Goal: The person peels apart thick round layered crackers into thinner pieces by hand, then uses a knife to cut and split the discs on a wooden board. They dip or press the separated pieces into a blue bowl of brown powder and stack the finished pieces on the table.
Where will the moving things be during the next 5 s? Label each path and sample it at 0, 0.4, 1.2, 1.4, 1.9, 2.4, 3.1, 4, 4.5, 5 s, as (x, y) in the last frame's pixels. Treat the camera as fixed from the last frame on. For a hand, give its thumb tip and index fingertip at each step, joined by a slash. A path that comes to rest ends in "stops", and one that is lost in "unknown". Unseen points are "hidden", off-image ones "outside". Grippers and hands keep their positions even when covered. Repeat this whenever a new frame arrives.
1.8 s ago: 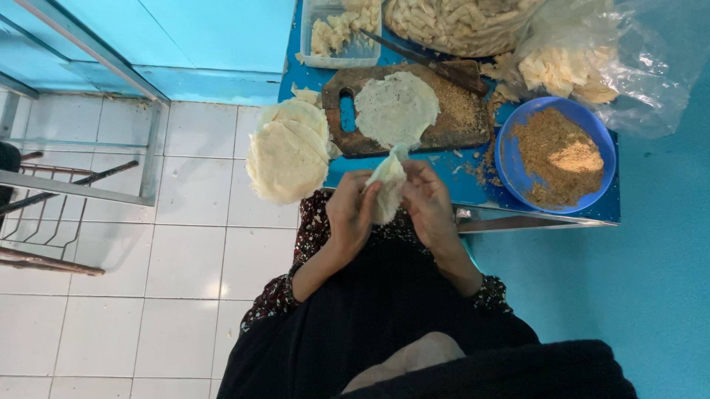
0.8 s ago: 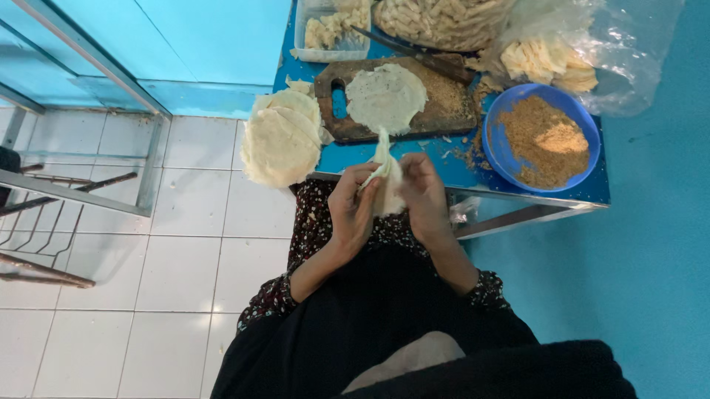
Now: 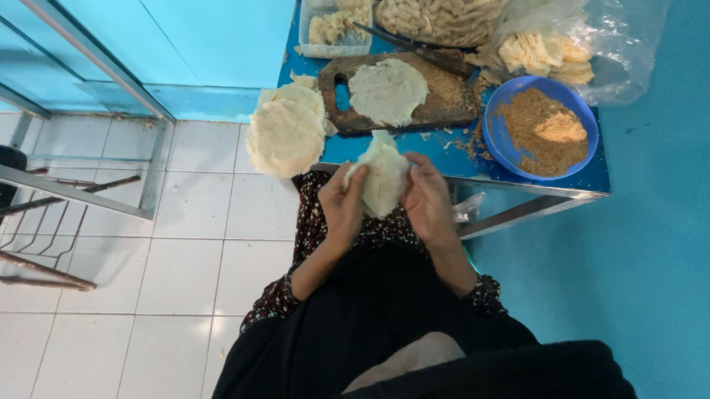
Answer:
bunch of pale round cracker sheets: (380, 177) (385, 180) (387, 188) (385, 182) (374, 173) (361, 172) (237, 197) (255, 181) (278, 175) (322, 172)
thin round cracker sheet: hidden hidden hidden hidden (415, 169) (427, 170) (507, 134) (385, 85) stops
left hand: (366, 170)/(373, 169) (363, 178)/(371, 169) (375, 184)/(378, 172) (370, 178)/(373, 168) (357, 171)/(363, 161) (329, 175)/(335, 164) (208, 186)/(224, 185) (225, 171)/(235, 168) (245, 169)/(255, 158) (299, 171)/(305, 150)
right hand: (410, 174)/(409, 158) (409, 172)/(412, 166) (397, 171)/(404, 165) (414, 163)/(414, 159) (434, 161)/(433, 159) (464, 153)/(462, 155) (517, 107)/(519, 106) (407, 109)/(395, 103) (412, 73)/(412, 62) (402, 71)/(403, 51)

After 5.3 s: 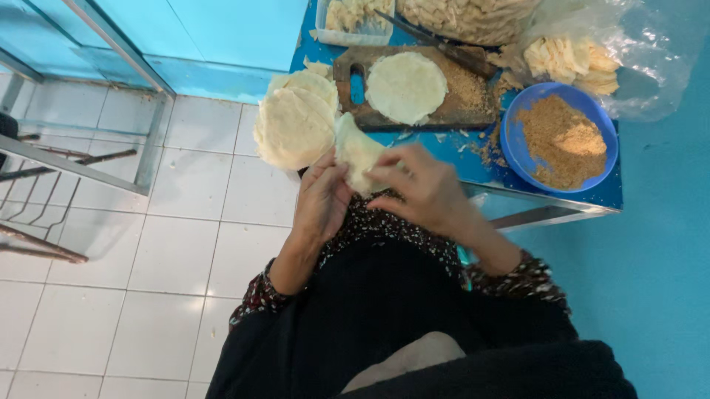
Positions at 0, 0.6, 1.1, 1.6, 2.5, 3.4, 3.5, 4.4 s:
bunch of pale round cracker sheets: (359, 155) (376, 188) (370, 202) (255, 196) (320, 192) (379, 191) (380, 194) (388, 196)
thin round cracker sheet: hidden (417, 185) (411, 205) (492, 125) (406, 89) stops
left hand: (343, 167)/(352, 138) (369, 177)/(369, 169) (345, 183)/(349, 178) (224, 179)/(227, 178) (296, 177)/(304, 169) (375, 195)/(378, 195) (378, 197)/(382, 197) (370, 190)/(370, 190)
right hand: (377, 194)/(380, 166) (427, 165)/(428, 160) (413, 195)/(413, 172) (512, 123)/(505, 111) (400, 133)/(406, 103) (386, 208)/(391, 190) (386, 206)/(393, 190) (421, 191)/(414, 183)

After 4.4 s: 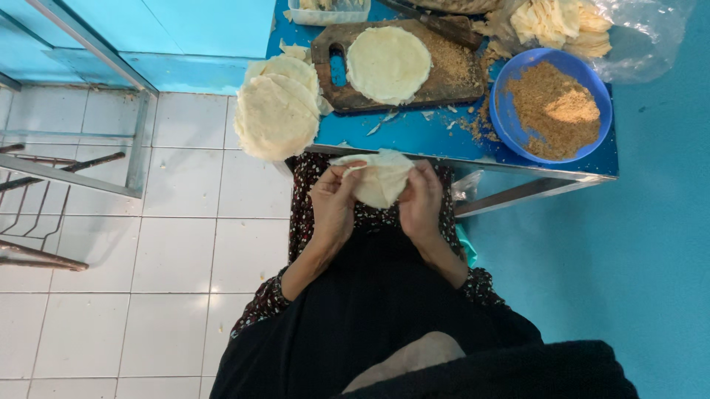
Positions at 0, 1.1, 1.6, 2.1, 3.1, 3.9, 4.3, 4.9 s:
dark kitchen knife: (428, 20) (428, 20) (428, 20) (428, 20) (428, 20) (428, 20) (428, 20) (436, 6)
bunch of pale round cracker sheets: (377, 178) (240, 182) (249, 178) (265, 164) (386, 102) (387, 54) (385, 52) (390, 56)
thin round cracker sheet: hidden (497, 101) (384, 62) (384, 57) (387, 35) hidden hidden hidden
left hand: (359, 173)/(359, 173) (219, 181)/(225, 160) (231, 176)/(234, 158) (250, 159)/(251, 150) (370, 83)/(363, 85) (356, 44)/(357, 14) (386, 79)/(379, 63) (389, 97)/(393, 76)
right hand: (411, 170)/(403, 163) (537, 86)/(516, 75) (392, 88)/(385, 80) (399, 95)/(391, 73) (410, 88)/(407, 61) (399, 30)/outside (419, 56)/(407, 50) (452, 21)/outside

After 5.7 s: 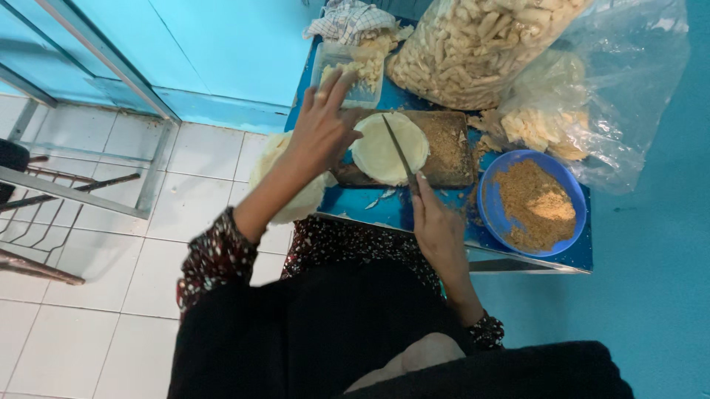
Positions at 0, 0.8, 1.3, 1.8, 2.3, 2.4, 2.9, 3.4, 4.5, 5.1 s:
dark kitchen knife: (404, 162) (407, 159) (407, 154) (405, 150) (403, 160) (403, 159) (408, 166) (408, 173) (417, 186) (416, 189)
left hand: (358, 141)/(365, 112) (355, 157)/(404, 128) (355, 158)/(405, 129) (355, 159)/(406, 130) (362, 154)/(403, 136) (359, 156)/(401, 137) (360, 155)/(404, 138) (361, 155)/(404, 139) (362, 150)/(402, 128) (391, 191)/(385, 174)
right hand: (415, 198)/(419, 172) (413, 197)/(415, 170) (411, 194)/(412, 166) (408, 195)/(409, 165) (405, 194)/(406, 165) (406, 197)/(408, 168) (409, 202)/(407, 173) (413, 214)/(414, 185) (429, 235)/(428, 208) (429, 242)/(431, 214)

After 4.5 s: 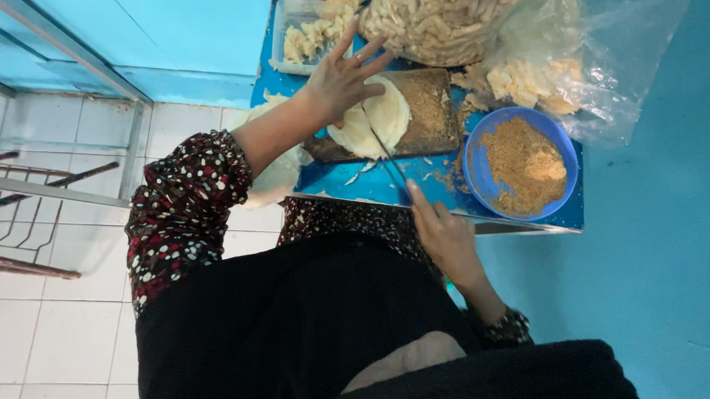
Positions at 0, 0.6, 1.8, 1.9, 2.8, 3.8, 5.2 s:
dark kitchen knife: (389, 156) (388, 158) (390, 137) (386, 134) (379, 132) (394, 161) (384, 56)
bunch of pale round cracker sheets: (369, 117) (347, 116) (355, 125) (353, 124) (354, 122) (353, 128) (344, 116)
left hand: (336, 119)/(376, 90) (368, 161)/(361, 143) (352, 130)/(346, 109) (350, 131)/(345, 110) (347, 126)/(348, 108) (342, 127)/(363, 98) (353, 148)/(350, 144)
right hand: (411, 206)/(407, 177) (412, 213)/(411, 183) (412, 178)/(412, 153) (406, 174)/(404, 148) (395, 170)/(392, 141) (421, 213)/(419, 180) (377, 78)/(384, 38)

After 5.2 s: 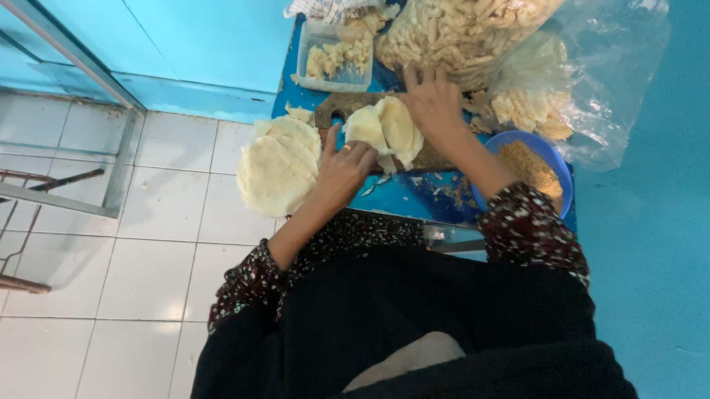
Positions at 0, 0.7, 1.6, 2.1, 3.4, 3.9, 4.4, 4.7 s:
bunch of pale round cracker sheets: (366, 131) (365, 133) (372, 141) (369, 155) (348, 132) (379, 143) (375, 161) hidden
half-round stack of cracker sheets: (402, 130) (400, 107) (448, 100) hidden (470, 187) (474, 232) (418, 167) (383, 135)
left hand: (373, 161)/(370, 158) (388, 183)/(374, 162) (388, 154)/(378, 140) (365, 151)/(377, 150) (353, 133)/(344, 128) (379, 143)/(404, 119) (407, 165)/(422, 114) (394, 146)/(400, 112)
right hand: (399, 99)/(408, 64) (415, 114)/(414, 103) (469, 87)/(464, 75) (393, 183)/(386, 163) (478, 188)/(470, 151) (487, 237)/(485, 204) (433, 169)/(429, 128) (396, 151)/(420, 89)

